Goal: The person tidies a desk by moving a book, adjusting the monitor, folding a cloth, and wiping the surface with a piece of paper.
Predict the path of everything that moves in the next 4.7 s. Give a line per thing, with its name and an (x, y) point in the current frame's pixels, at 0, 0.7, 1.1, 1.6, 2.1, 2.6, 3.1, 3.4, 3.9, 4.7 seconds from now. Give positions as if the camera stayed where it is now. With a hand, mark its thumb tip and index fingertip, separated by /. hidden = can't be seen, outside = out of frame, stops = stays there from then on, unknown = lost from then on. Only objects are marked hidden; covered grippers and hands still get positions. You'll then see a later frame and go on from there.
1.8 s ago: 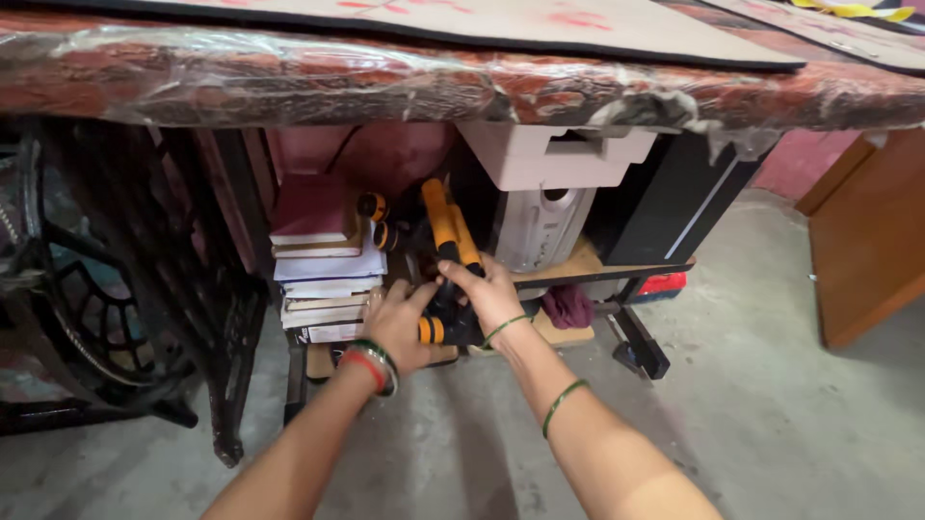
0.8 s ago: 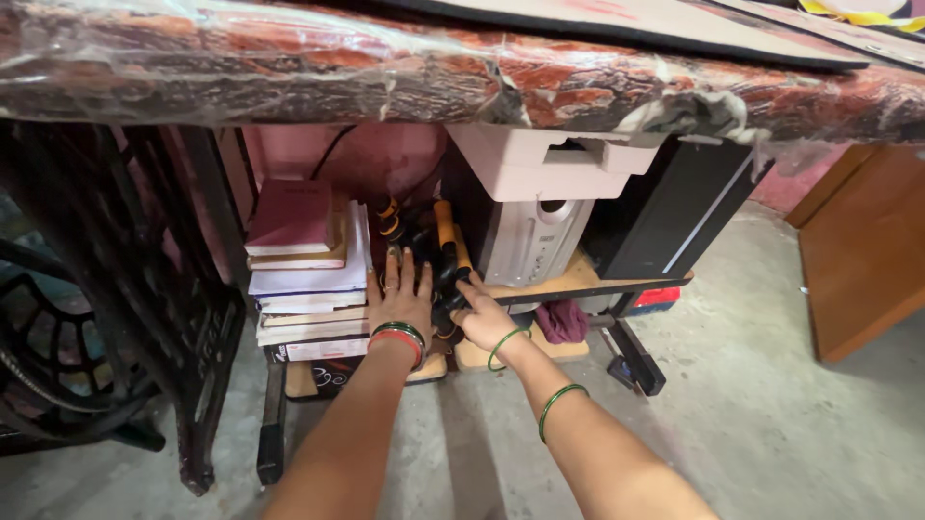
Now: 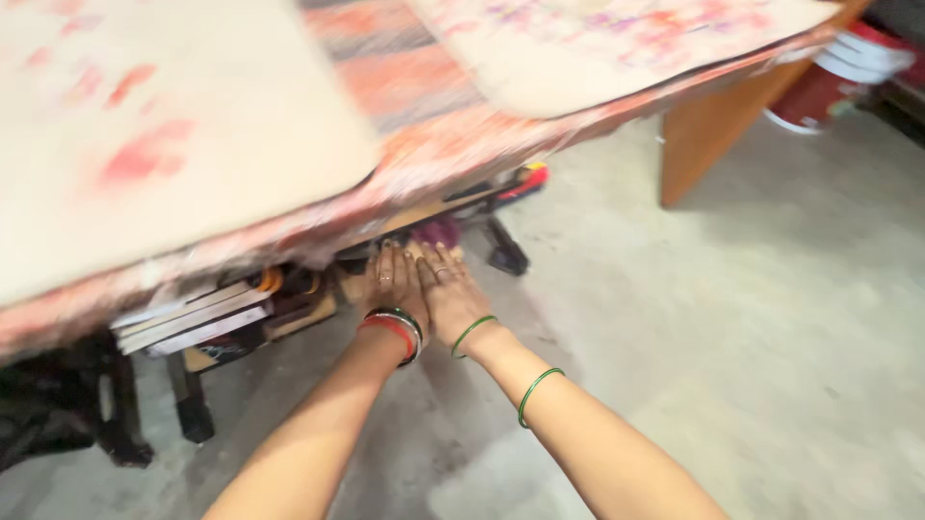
left hand: (419, 305)/(409, 254) outside unknown
right hand: (431, 296)/(419, 253) outside unknown

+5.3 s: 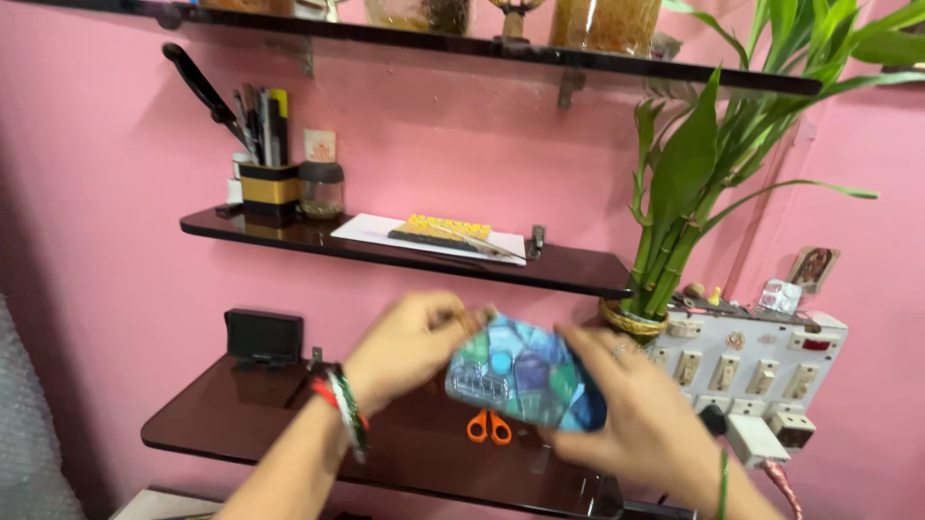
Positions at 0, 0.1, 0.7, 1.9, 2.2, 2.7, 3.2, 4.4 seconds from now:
smartphone with blue patterned case: (523, 376) (516, 303) (452, 202) (433, 216) stops
pink braided charging cable: (783, 491) (783, 491) (783, 491) (783, 491) outside outside outside outside
left hand: (483, 317)/(476, 338) (445, 253)/(448, 273) (412, 180)/(394, 181) outside outside outside outside outside
right hand: (550, 431)/(564, 322) (549, 369)/(562, 265) (476, 234)/(476, 208) outside outside outside outside outside

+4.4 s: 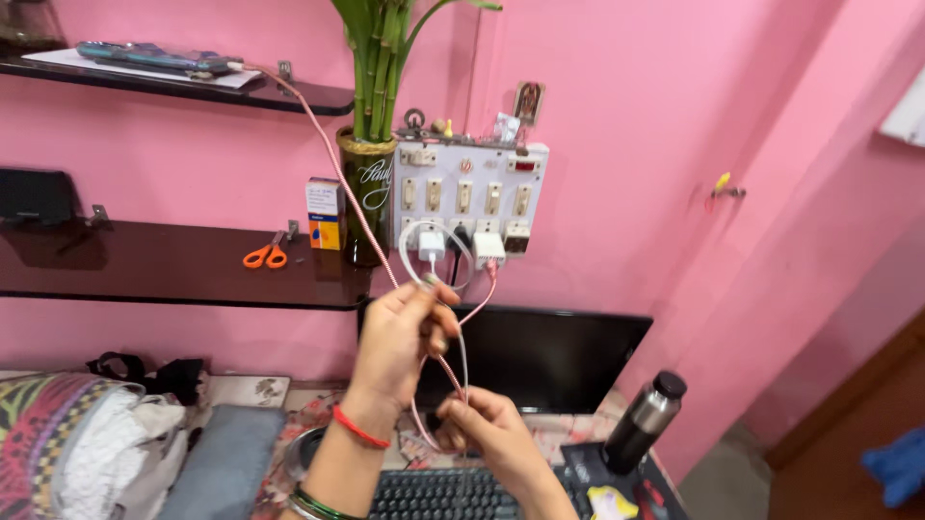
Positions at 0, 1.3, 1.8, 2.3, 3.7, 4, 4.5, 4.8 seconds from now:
pink braided charging cable: (405, 311) (405, 311) (405, 311) (405, 311) (405, 311) (405, 311) (382, 302) (416, 274)
white charging cable: (448, 296) (551, 276) (556, 245) (543, 188) (477, 217) (468, 218) (444, 247) (455, 208)
left hand: (430, 286)/(450, 299) (518, 285)/(499, 294) (506, 261)/(491, 272) (467, 204)/(466, 211) (435, 281)/(436, 277) (427, 294)/(434, 292) (393, 374)/(385, 376) (412, 297)/(393, 296)
right hand: (455, 405)/(441, 415) (515, 289)/(509, 290) (504, 292)/(509, 292) (550, 259)/(529, 268) (449, 290)/(456, 274) (446, 285)/(444, 283) (447, 297)/(442, 296) (477, 275)/(471, 275)

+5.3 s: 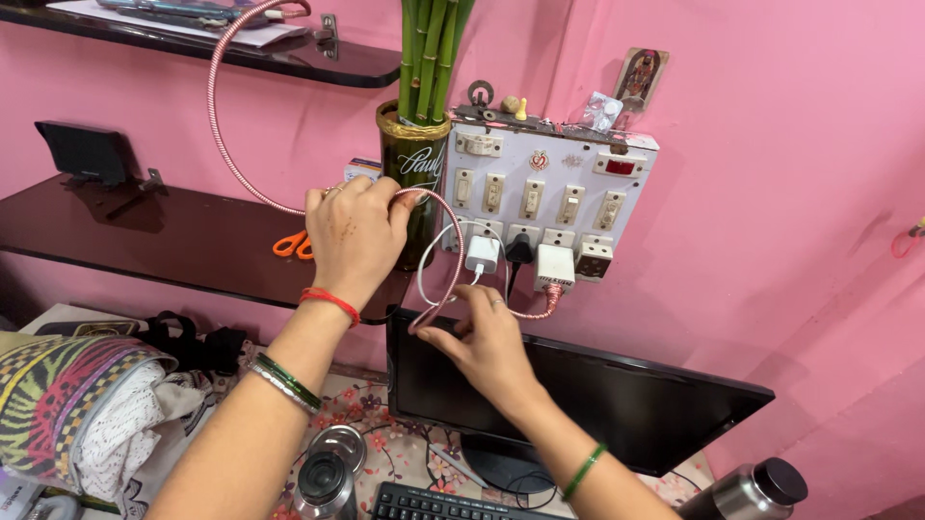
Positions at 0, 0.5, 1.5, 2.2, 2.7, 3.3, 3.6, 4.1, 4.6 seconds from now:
pink braided charging cable: (426, 195) (404, 249) (402, 250) (367, 265) (363, 257) (372, 279) stops
white charging cable: (428, 274) (428, 274) (428, 274) (428, 274) (428, 274) (482, 296) (508, 309) (494, 306) (495, 314)
left hand: (413, 192)/(393, 206) (377, 252)/(385, 229) (388, 252)/(381, 244) (425, 307)/(415, 301) (448, 276)/(441, 273) (475, 251)/(472, 248) (479, 316)/(474, 312) (461, 303)/(456, 304) (483, 335)/(467, 323)
right hand: (424, 334)/(457, 289) (417, 322)/(440, 284) (424, 282)/(434, 274) (444, 312)/(444, 303) (486, 319)/(486, 311) (523, 345)/(524, 337) (516, 335)/(517, 325) (511, 330)/(511, 324) (509, 326)/(508, 320)

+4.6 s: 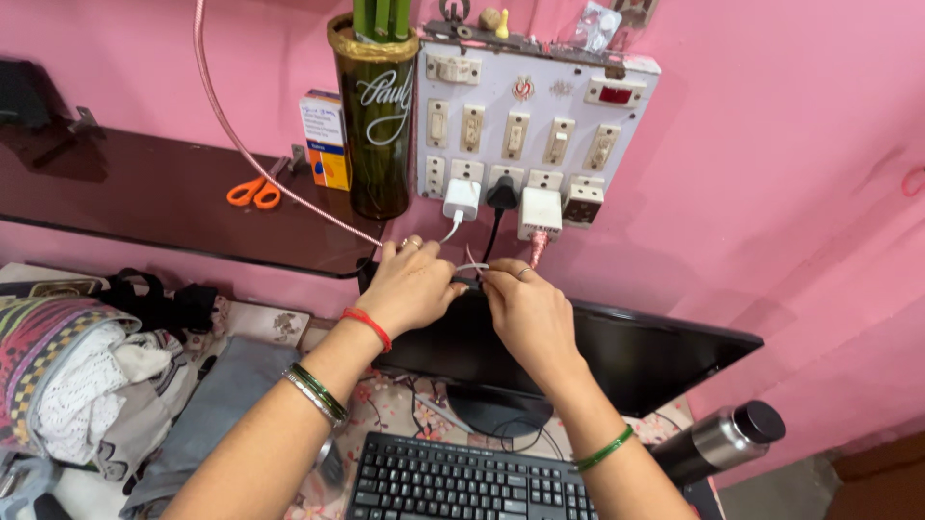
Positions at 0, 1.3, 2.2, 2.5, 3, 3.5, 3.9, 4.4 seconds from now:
white charging cable: (470, 267) (406, 250) stops
black computer monitor: (549, 347) (511, 343) (519, 336) stops
black keyboard: (477, 484) (477, 484) (482, 490) (480, 485) (494, 438) (493, 423) (488, 445) (483, 457)
left hand: (460, 291)/(444, 279) (341, 346)/(378, 341) (391, 489)/(349, 472) (395, 481)/(350, 470) (412, 442)/(374, 426) (407, 431)/(374, 416) (403, 462)/(370, 439) (399, 489)/(365, 464)
right hand: (486, 281)/(484, 274) (690, 379)/(655, 388) (593, 487)/(616, 488) (586, 486)/(616, 487) (593, 451)/(624, 449) (594, 432)/(611, 429) (528, 436)/(532, 423) (427, 407)/(434, 397)

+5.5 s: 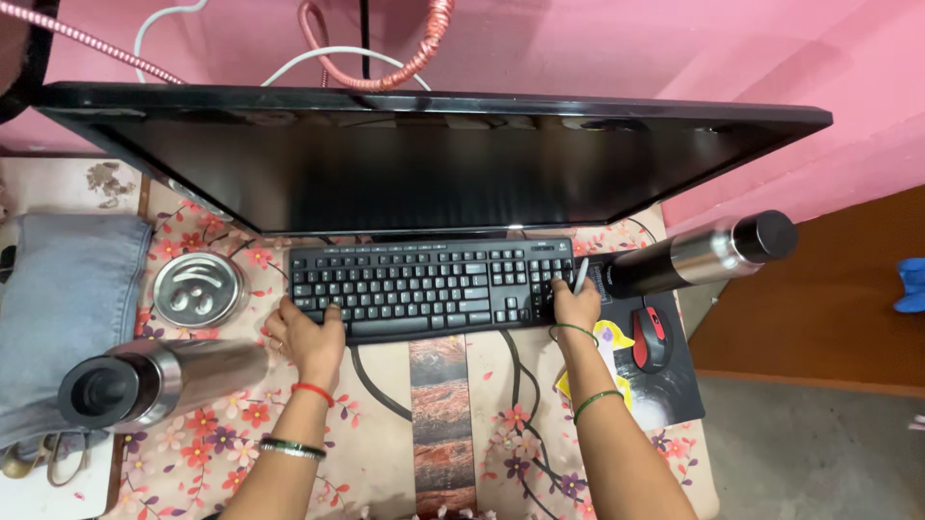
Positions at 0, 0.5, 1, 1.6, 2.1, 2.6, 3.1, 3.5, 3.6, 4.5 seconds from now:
black keyboard: (431, 289) (432, 275) (432, 270) (439, 274) (435, 282) (435, 282) (435, 282) (435, 282) hidden hidden
white pen: (581, 277) (578, 261) (574, 261) (577, 271) (494, 326) (377, 353) outside outside outside hidden
left hand: (335, 308)/(283, 295) (335, 288)/(282, 276) (335, 290)/(283, 268) (336, 301)/(287, 274) (396, 349)/(378, 330) outside/(326, 467) outside outside outside unknown
right hand: (556, 279)/(567, 279) (556, 261)/(570, 257) (554, 268)/(568, 257) (559, 286)/(575, 271) (503, 348)/(484, 324) (348, 492)/(302, 467) outside outside outside unknown

